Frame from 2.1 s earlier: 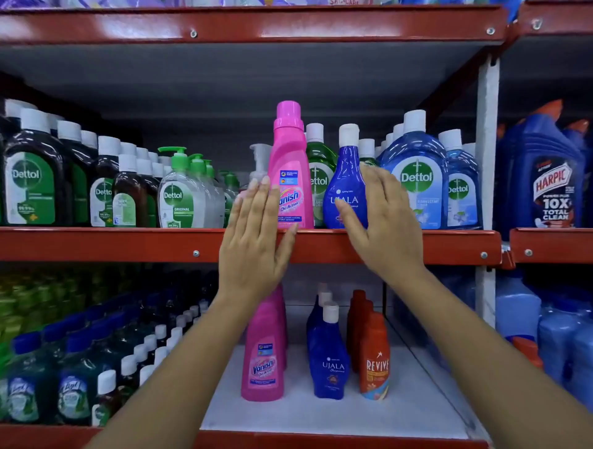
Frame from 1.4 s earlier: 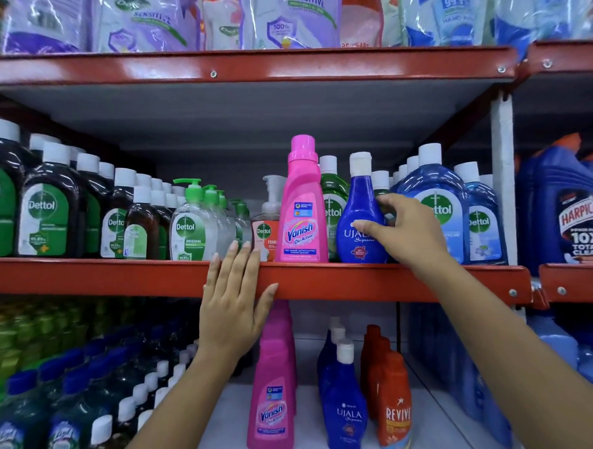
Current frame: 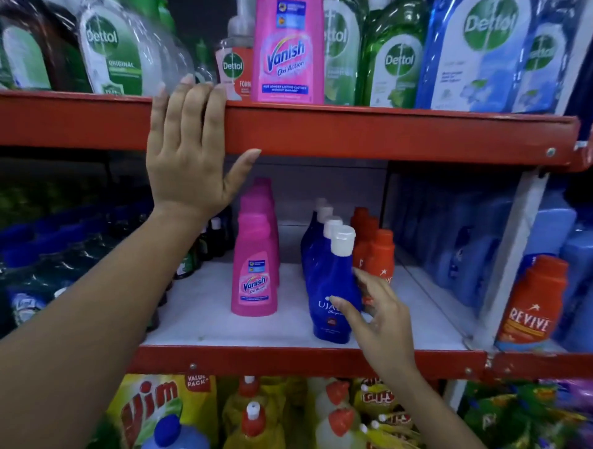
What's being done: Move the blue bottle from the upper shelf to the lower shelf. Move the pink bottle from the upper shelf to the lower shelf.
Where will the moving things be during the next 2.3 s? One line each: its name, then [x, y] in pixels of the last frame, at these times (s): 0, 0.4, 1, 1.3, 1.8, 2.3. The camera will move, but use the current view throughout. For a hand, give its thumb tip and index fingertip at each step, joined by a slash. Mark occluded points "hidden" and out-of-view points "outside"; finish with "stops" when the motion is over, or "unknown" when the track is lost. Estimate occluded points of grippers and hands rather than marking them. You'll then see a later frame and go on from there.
blue Ujala bottle: [335, 292] [337, 293] [342, 263] stops
pink Vanish bottle: [288, 39] [288, 39] [288, 39] [288, 39] [293, 42] outside
left hand: [250, 134]/[205, 82] [249, 134]/[205, 83] [251, 139]/[210, 92] [253, 136]/[214, 94] stops
right hand: [333, 297]/[348, 267] [334, 303]/[351, 266] [339, 164]/[361, 114] [327, 37]/outside [285, 39]/[303, 41] outside

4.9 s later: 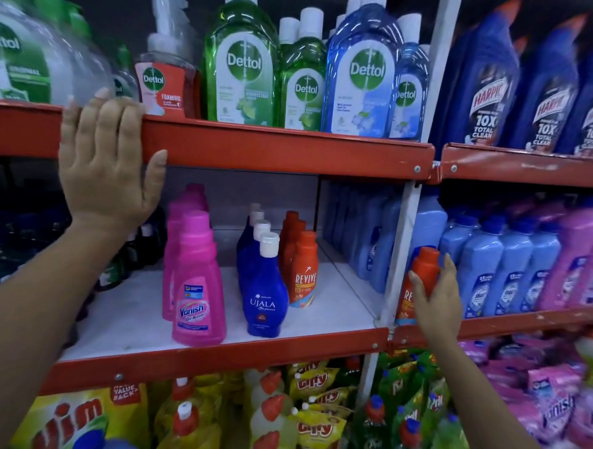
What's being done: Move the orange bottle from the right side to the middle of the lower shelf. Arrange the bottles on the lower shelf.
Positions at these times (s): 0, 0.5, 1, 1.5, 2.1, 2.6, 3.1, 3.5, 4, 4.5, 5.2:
pink Vanish bottle: [197, 284] [197, 284] [197, 284] [197, 284] [197, 284] [188, 283] [182, 283] stops
orange Revive bottle: [418, 287] [412, 278] [324, 283] [317, 288] [319, 287] [319, 287] [319, 287] [319, 287] [319, 287] [319, 287] [313, 287]
left hand: [152, 141]/[122, 100] [150, 141]/[120, 98] [152, 140]/[122, 98] [154, 140]/[126, 99] [184, 297]/[171, 267] [178, 312]/[167, 295] [176, 313]/[161, 298] [251, 296]/[244, 280] [257, 297]/[244, 288] [261, 297]/[248, 280] [314, 304]/[304, 281]
right hand: [415, 271]/[448, 254] [408, 272]/[434, 249] [320, 265]/[344, 240] [308, 278]/[333, 251] [205, 313]/[226, 279] [187, 311]/[204, 287] [182, 311]/[199, 284] [272, 306]/[282, 282] [267, 304]/[273, 285] [301, 298]/[306, 277] [326, 297]/[323, 277]

